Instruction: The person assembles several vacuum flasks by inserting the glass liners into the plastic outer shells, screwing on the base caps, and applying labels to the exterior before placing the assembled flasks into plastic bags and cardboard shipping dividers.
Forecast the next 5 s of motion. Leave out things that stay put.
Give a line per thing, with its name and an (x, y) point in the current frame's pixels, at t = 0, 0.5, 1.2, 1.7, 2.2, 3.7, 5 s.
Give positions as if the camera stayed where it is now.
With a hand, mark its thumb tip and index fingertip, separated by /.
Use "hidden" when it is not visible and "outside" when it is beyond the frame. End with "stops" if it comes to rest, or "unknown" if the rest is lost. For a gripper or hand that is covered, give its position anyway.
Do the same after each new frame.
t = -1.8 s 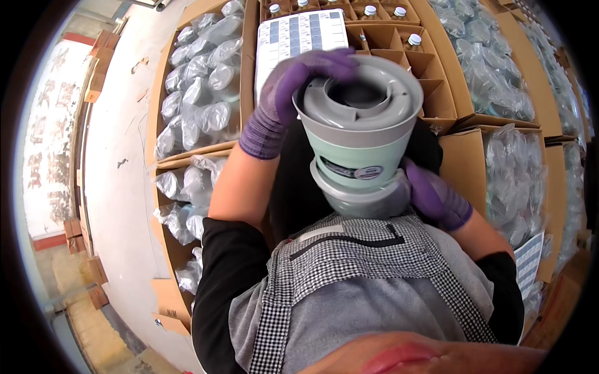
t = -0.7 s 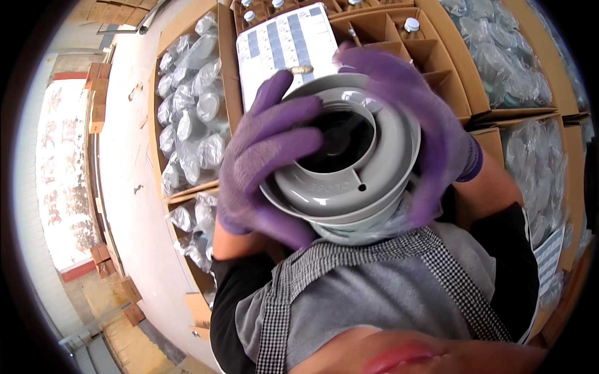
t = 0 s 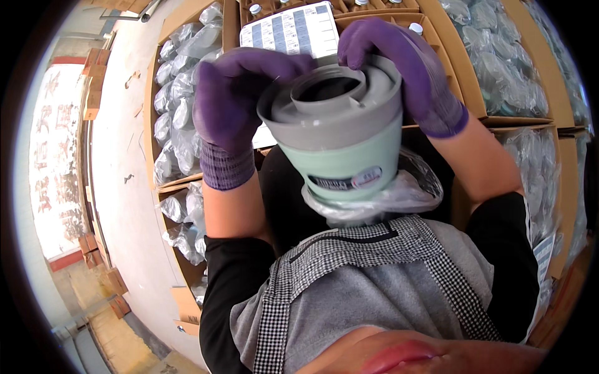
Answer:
mint green flask shell: (344, 164) (371, 199) (349, 178) (349, 178) (349, 178) (349, 178) (358, 208)
gray round base cap: (329, 98) (372, 111) (273, 43) (286, 36) (298, 38) (277, 98) (277, 98)
silver glass liner: (351, 74) (351, 74) (351, 74) (351, 74) hidden (353, 13) (350, 140)
left hand: (184, 70)/(289, 72) (397, 195)/(363, 107) (208, 28)/(253, 8) (253, 43)/(278, 38) (282, 48)/(282, 40) (290, 7)/(325, 28) (349, 209)/(324, 109)
right hand: (376, 44)/(355, 59) (386, 81)/(340, 50) outside (310, 27)/(308, 39) (309, 40)/(308, 27) (384, 42)/outside (401, 188)/(361, 92)

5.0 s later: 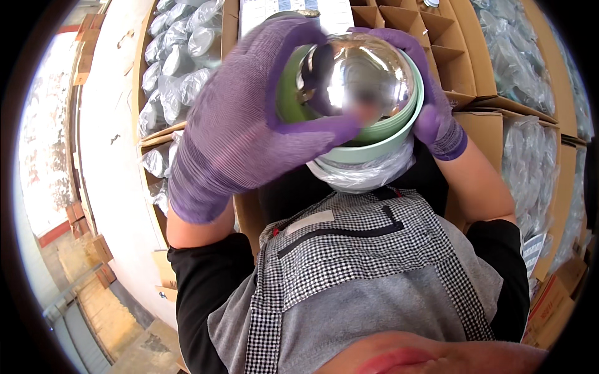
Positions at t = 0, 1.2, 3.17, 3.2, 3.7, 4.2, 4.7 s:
mint green flask shell: (365, 150) (358, 146) (222, 147) (224, 145) (223, 146) (233, 143) (225, 161)
silver glass liner: (356, 79) (339, 86) hidden hidden hidden hidden hidden
clear plastic bag: (360, 174) (360, 174) (280, 143) (282, 142) (276, 174) (296, 167) (334, 142)
left hand: (359, 143)/(334, 32) (333, 117)/(367, 55) (142, 221)/(148, 199) (143, 223)/(149, 200) (140, 220)/(145, 197) (139, 208)/(145, 188) (135, 221)/(143, 201)
right hand: (422, 125)/(374, 27) (409, 122)/(376, 33) (346, 156)/(348, 130) (345, 152)/(348, 130) (374, 127)/(353, 99) (357, 210)/(339, 153) (361, 188)/(389, 99)

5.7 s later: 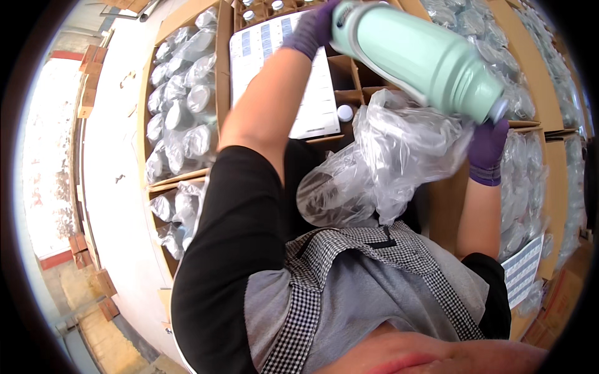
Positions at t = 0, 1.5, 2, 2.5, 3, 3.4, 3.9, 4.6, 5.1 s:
mint green flask shell: (416, 58) (281, 47) (248, 97) (261, 131) stops
silver glass liner: (496, 108) (396, 95) stops
clear plastic bag: (393, 159) (376, 177) (393, 200) (402, 206) (415, 222) (435, 212) (395, 205) (442, 191) (391, 195)
gray plastic cup lid: (326, 196) (326, 196) (326, 196) (353, 229) (338, 257) stops
left hand: (349, 21)/(353, 9) (182, 42)/(175, 34) (205, 118)/(182, 112) (356, 209)/(349, 183) (322, 197)/(322, 180) (310, 189)/(319, 180) (405, 254)/(447, 258) (376, 288)/(381, 294) (321, 193)/(299, 157)
right hand: (505, 120)/(481, 87) (421, 186)/(422, 149) (443, 245)/(448, 216) (446, 214)/(446, 192) (499, 259)/(505, 231) (545, 265)/(564, 239) (492, 270)/(508, 206) (396, 250)/(391, 241) (369, 223)/(362, 213)

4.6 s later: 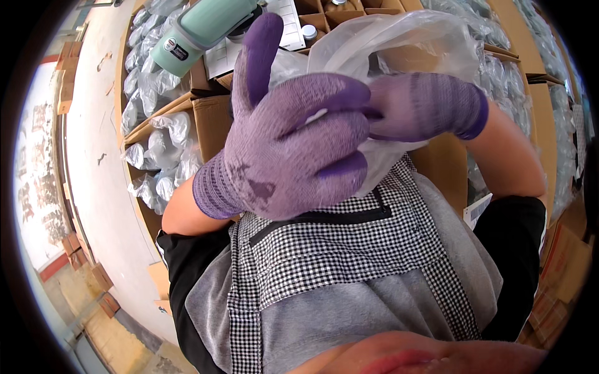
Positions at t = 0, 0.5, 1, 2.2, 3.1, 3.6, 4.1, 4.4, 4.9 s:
mint green flask shell: (206, 26) (206, 26) (206, 26) (206, 26) (206, 26) outside (155, 51) (195, 55) (368, 121)
clear plastic bag: (393, 56) (350, 97) (345, 101) (247, 101) (162, 154) stops
gray plastic cup lid: (282, 127) (282, 127) hidden (289, 49) (319, 109) (313, 107) (284, 8) (284, 11) (284, 28)
left hand: (338, 161)/(344, 161) (265, 88)/(241, 61) (214, 97)/(217, 95) (160, 151)/(157, 146) (130, 96)/(125, 85) (97, 35)/(109, 25) (108, 131)/(106, 109) (161, 124)/(149, 108) (318, 66)/(334, 59)
right hand: (361, 135)/(355, 132) (329, 125)/(321, 119) (345, 85)/(324, 72) (363, 80)/(342, 58) (343, 124)/(332, 116) (324, 114)/(315, 103) (306, 26)/(301, 12) (300, 26)/(293, 16) (399, 62)/(382, 49)

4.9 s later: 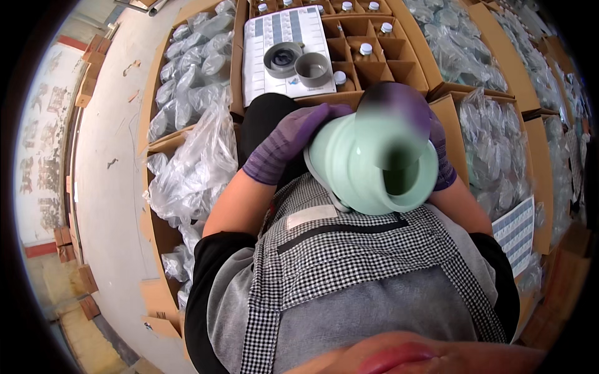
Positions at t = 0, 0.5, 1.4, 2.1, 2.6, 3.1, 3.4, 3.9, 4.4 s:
mint green flask shell: (370, 159) (357, 148) (358, 147) (375, 134) (389, 124) (394, 138) (398, 147) (355, 139) (357, 136)
translucent sealing ring: hidden (399, 85) (352, 146) hidden hidden hidden hidden (359, 152) (363, 154)
left hand: (331, 112)/(345, 108) (336, 84)/(342, 48) (306, 176)/(333, 152) (333, 181)/(351, 158) (330, 178)/(349, 155) (329, 174)/(346, 150) (317, 177)/(334, 152) (313, 168)/(332, 145) (313, 173)/(334, 146)
right hand: (393, 105)/(380, 95) (391, 70)/(385, 58) (351, 199)/(330, 102) (371, 170)/(369, 98) (370, 182)/(360, 135) (373, 187)/(365, 157) (375, 196)/(359, 123) (359, 157)/(367, 126) (365, 173)/(366, 133)

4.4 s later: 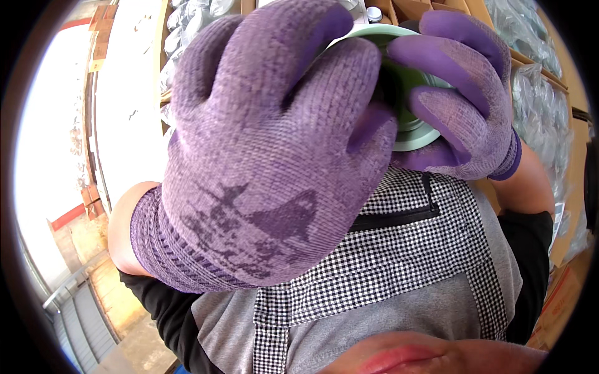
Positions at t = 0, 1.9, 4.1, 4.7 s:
mint green flask shell: (402, 93) (422, 90) (300, 43) outside
left hand: (336, 140)/(369, 107) (359, 153)/(385, 117) outside unknown
right hand: (405, 140)/(416, 95) (407, 172)/(421, 111) (367, 136)/(407, 97) unknown

